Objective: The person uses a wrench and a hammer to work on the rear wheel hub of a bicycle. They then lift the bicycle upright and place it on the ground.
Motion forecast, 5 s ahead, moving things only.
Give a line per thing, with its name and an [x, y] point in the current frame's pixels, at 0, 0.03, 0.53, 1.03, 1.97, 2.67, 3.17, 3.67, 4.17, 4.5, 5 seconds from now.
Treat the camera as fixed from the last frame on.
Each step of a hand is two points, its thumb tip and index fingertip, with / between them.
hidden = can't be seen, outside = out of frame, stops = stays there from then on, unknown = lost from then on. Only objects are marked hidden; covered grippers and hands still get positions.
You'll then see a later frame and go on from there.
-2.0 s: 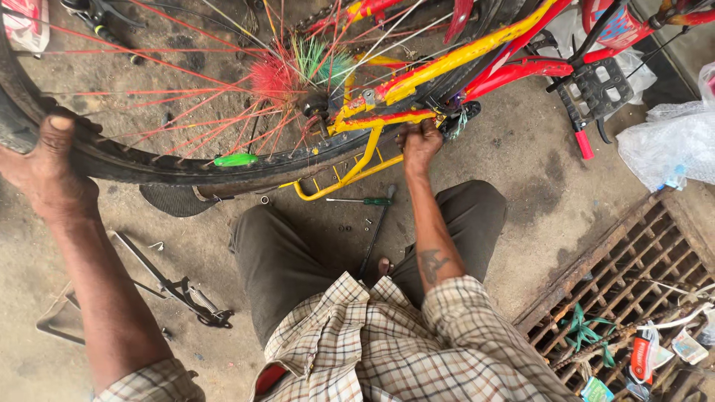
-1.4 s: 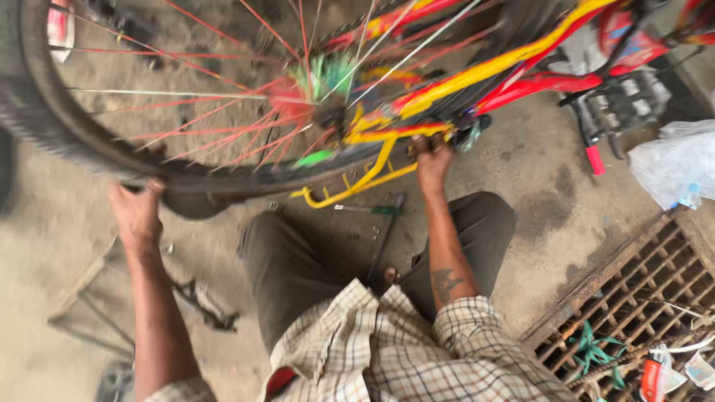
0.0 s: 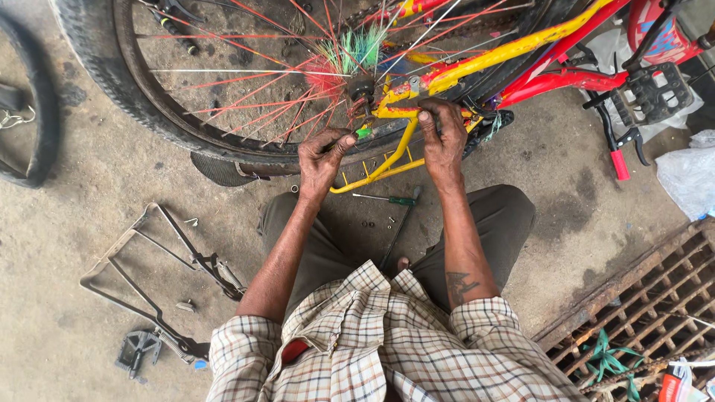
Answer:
red and yellow bicycle: [436, 78] [436, 79] [434, 84] [411, 104] [466, 103] stops
long dark socket tool with a hammer-like head: [399, 229] [399, 229] [399, 229] [399, 229] [502, 121] [363, 63] [294, 113] [385, 97] [347, 142] [325, 192] [326, 195]
left hand: [354, 141]/[351, 137] [354, 141]/[351, 136] [351, 135]/[345, 131] [344, 137]/[342, 135] [327, 103]/[329, 96] [370, 104]/[369, 69] [359, 119]/[352, 95] [361, 105]/[368, 70] [345, 100]/[366, 65] [353, 107]/[360, 77] [357, 114]/[362, 74]
right hand: [420, 113]/[423, 105] [420, 113]/[423, 106] [413, 116]/[422, 99] [422, 175]/[417, 172] [474, 129]/[486, 125] [359, 71]/[364, 56] [366, 121]/[359, 105] [345, 144]/[343, 136] [327, 131]/[319, 127] [333, 113]/[325, 114] [334, 116]/[326, 110]

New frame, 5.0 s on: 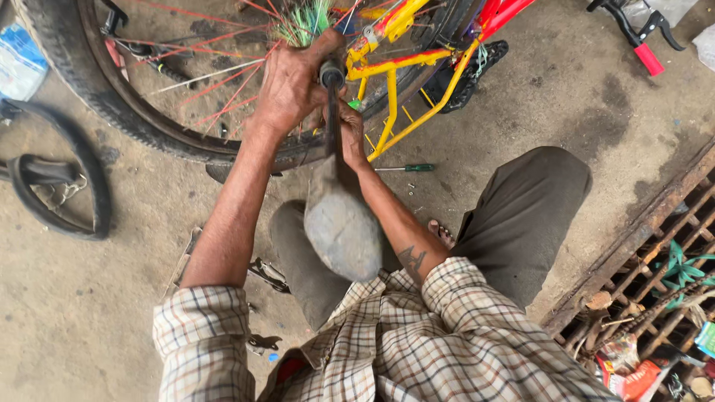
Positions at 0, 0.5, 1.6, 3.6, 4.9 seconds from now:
long dark socket tool with a hammer-like head: [334, 173] [289, 138] [283, 76] hidden [258, 99]
silver ring wrench: hidden hidden [368, 139] [411, 239] [411, 239]
right hand: [326, 101]/[317, 98] [364, 186]/[368, 181] [385, 145]/[385, 136] [376, 199]/[370, 182] [382, 175]/[386, 172]

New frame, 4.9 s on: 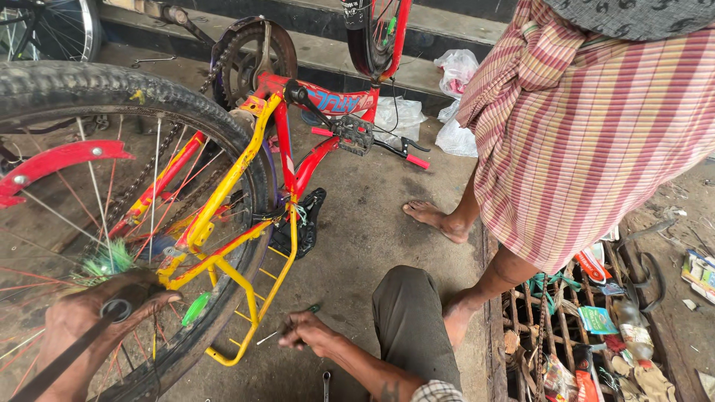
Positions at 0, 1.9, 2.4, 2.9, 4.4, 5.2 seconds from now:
long dark socket tool with a hammer-like head: [67, 357] hidden hidden [142, 321] [118, 334] [88, 343]

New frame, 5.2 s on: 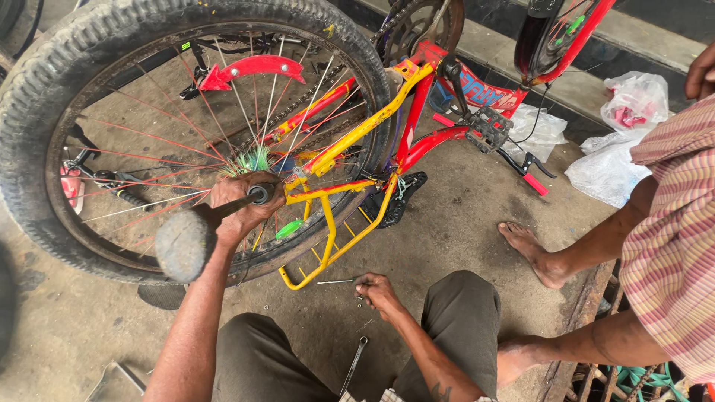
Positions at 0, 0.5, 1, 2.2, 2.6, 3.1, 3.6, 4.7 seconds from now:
long dark socket tool with a hammer-like head: [212, 218] [211, 220] [201, 224] [196, 225] [195, 223] [185, 225] [175, 227] [187, 218]
right hand: [350, 282]/[347, 280] [345, 291]/[344, 289] [346, 296]/[344, 291] [347, 302]/[345, 299] [347, 305]/[346, 301] [346, 307]/[345, 300] [346, 308]/[346, 304] [346, 309]/[346, 307]

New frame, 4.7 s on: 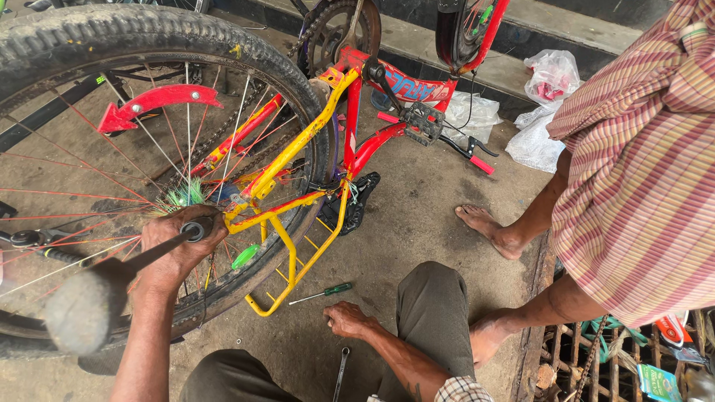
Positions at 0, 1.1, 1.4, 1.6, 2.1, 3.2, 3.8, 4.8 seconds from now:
long dark socket tool with a hammer-like head: [128, 268] [224, 199] [261, 181] [277, 182] [284, 173] [311, 161] [313, 169] [315, 166]
left hand: [226, 229]/[215, 213] [238, 222]/[213, 198] [260, 216]/[231, 202] [265, 214]/[239, 201] [268, 207]/[241, 199] stops
right hand: [324, 323]/[325, 321] [234, 234]/[239, 222] [238, 226]/[245, 221] [237, 226]/[247, 217] [282, 237]/[276, 233] [248, 229]/[255, 224] [247, 228]/[252, 223] [238, 227]/[261, 225]

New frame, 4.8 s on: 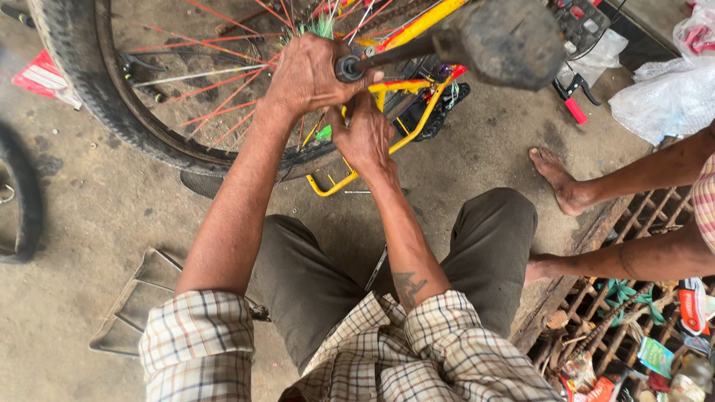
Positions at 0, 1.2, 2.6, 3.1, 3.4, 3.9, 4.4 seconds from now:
long dark socket tool with a hammer-like head: [438, 45] [422, 36] [406, 71] [392, 55] [367, 78] [345, 110] [353, 88]
left hand: [379, 79]/[344, 67] [377, 84]/[333, 68] [375, 89]/[336, 69] [371, 86]/[337, 63] [352, 84]/[337, 64] [353, 84]/[334, 67] [334, 86]/[317, 59]
right hand: [333, 95]/[348, 103] [331, 101]/[342, 104] [332, 102]/[341, 108] [327, 95]/[339, 107] [330, 120]/[337, 121] [406, 84]/[406, 85] [360, 222]/[352, 214]

